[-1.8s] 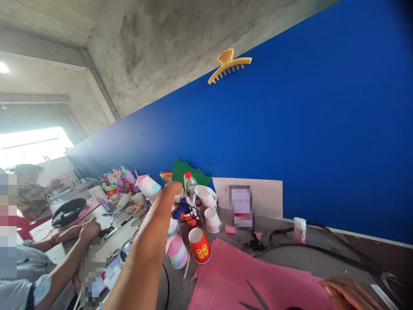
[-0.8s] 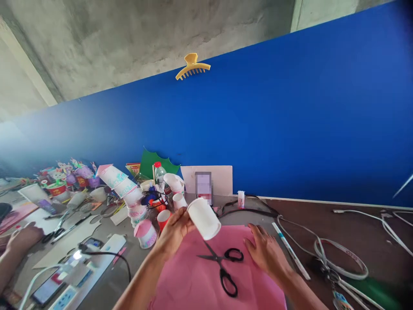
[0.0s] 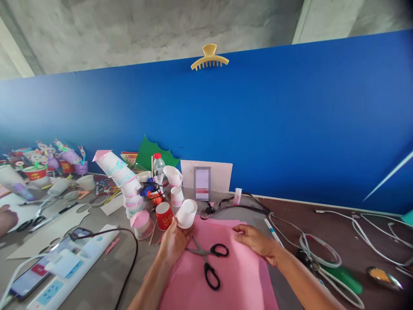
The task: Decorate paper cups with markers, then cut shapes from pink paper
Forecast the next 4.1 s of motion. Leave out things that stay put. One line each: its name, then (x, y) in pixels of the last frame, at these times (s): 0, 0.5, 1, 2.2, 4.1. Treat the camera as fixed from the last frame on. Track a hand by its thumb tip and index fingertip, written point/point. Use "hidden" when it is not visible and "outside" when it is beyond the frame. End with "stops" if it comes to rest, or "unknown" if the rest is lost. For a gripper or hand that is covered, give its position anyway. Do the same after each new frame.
pink paper sheet: (218, 267) (218, 267) (218, 267) (198, 272) (210, 257)
right hand: (233, 234)/(229, 233) (230, 233)/(228, 225) (229, 263)/(219, 237) (205, 260)/(202, 250) unknown

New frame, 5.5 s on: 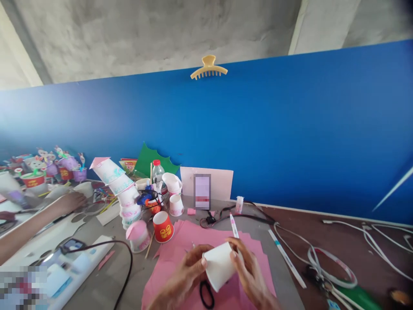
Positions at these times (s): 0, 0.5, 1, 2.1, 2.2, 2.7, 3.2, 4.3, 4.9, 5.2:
white paper cup: (219, 265) (212, 257) hidden (209, 258) stops
white marker with pink tip: (236, 235) (252, 237) (252, 257) (239, 279) (238, 279) (238, 280) (240, 280) (248, 277) (241, 282) (239, 283)
left hand: (206, 259)/(212, 250) (208, 267)/(217, 249) unknown
right hand: (231, 250)/(225, 241) (241, 246)/(241, 231) (241, 254)/(240, 255) (229, 272)/(220, 272) (229, 272)/(220, 272) (228, 273)/(219, 270) (230, 273)/(220, 268) (235, 264)/(225, 260) (233, 276)/(221, 272) (230, 277)/(219, 274)

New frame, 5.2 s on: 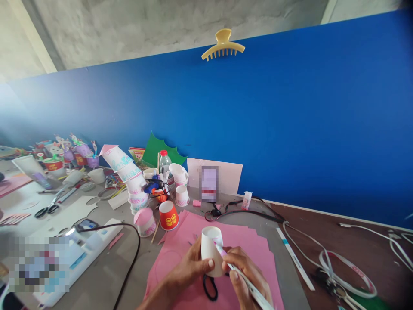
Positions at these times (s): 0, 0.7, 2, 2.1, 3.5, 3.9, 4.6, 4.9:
white marker with pink tip: (244, 279) (247, 279) (255, 278) (252, 277) (244, 279) stops
right hand: (234, 272)/(222, 267) (235, 267)/(224, 263) (240, 263)/(229, 257) (239, 262)/(228, 259) (234, 272)/(222, 251) (230, 272)/(219, 254) (232, 270)/(220, 256) (233, 269)/(221, 254)

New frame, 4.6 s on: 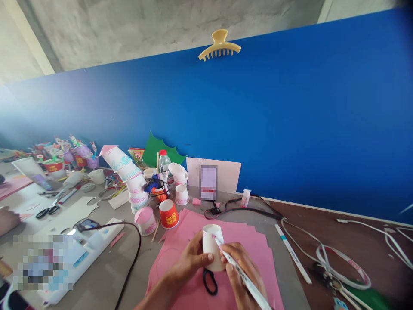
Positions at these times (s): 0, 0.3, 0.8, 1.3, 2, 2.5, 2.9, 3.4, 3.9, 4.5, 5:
left hand: (215, 258)/(219, 239) (215, 258)/(219, 240) (212, 257)/(219, 238) (212, 255)/(220, 241) (212, 257)/(217, 237) (211, 254)/(220, 238) (212, 256)/(220, 238) (211, 254)/(220, 241) (208, 252)/(218, 243) (210, 253)/(217, 240) (211, 254)/(217, 239)
right hand: (230, 264)/(219, 251) (231, 263)/(219, 249) (235, 256)/(225, 244) (234, 263)/(222, 250) (228, 266)/(217, 253) (236, 256)/(224, 246) (233, 260)/(223, 249) (237, 260)/(226, 247) (231, 268)/(221, 248) (229, 266)/(219, 248) (227, 267)/(217, 249)

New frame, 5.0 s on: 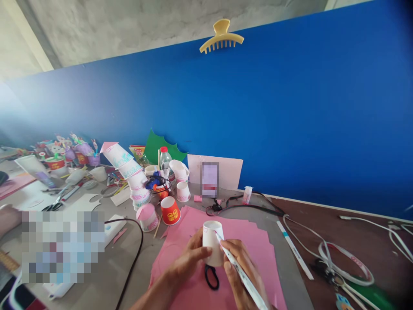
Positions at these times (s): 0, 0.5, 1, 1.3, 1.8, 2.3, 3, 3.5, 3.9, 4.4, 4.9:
white marker with pink tip: (241, 272) (241, 274) (244, 271) (246, 266) (248, 266) (241, 273) (244, 272) (250, 267) (246, 271) (249, 271) (244, 271)
left hand: (213, 250)/(219, 235) (213, 249)/(219, 237) (213, 250)/(221, 235) (212, 248)/(219, 236) (209, 247)/(218, 234) (210, 247)/(218, 231) (209, 248)/(217, 236) (209, 247)/(218, 236) (211, 250)/(218, 235) (209, 248)/(218, 237) (207, 238)/(219, 240)
right hand: (229, 262)/(219, 246) (228, 263)/(218, 250) (231, 260)/(221, 246) (232, 254)/(224, 243) (235, 256)/(225, 244) (229, 265)/(219, 250) (230, 261)/(221, 248) (236, 254)/(226, 244) (233, 260)/(222, 248) (236, 259)/(225, 248) (235, 264)/(225, 240)

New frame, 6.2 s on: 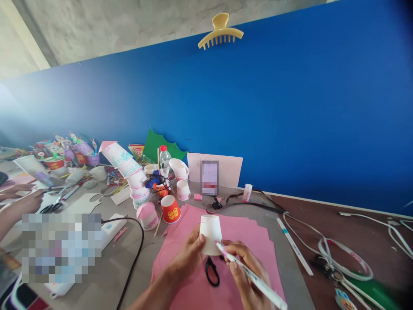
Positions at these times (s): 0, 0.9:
right hand: (232, 260)/(223, 254) (227, 254)/(221, 252)

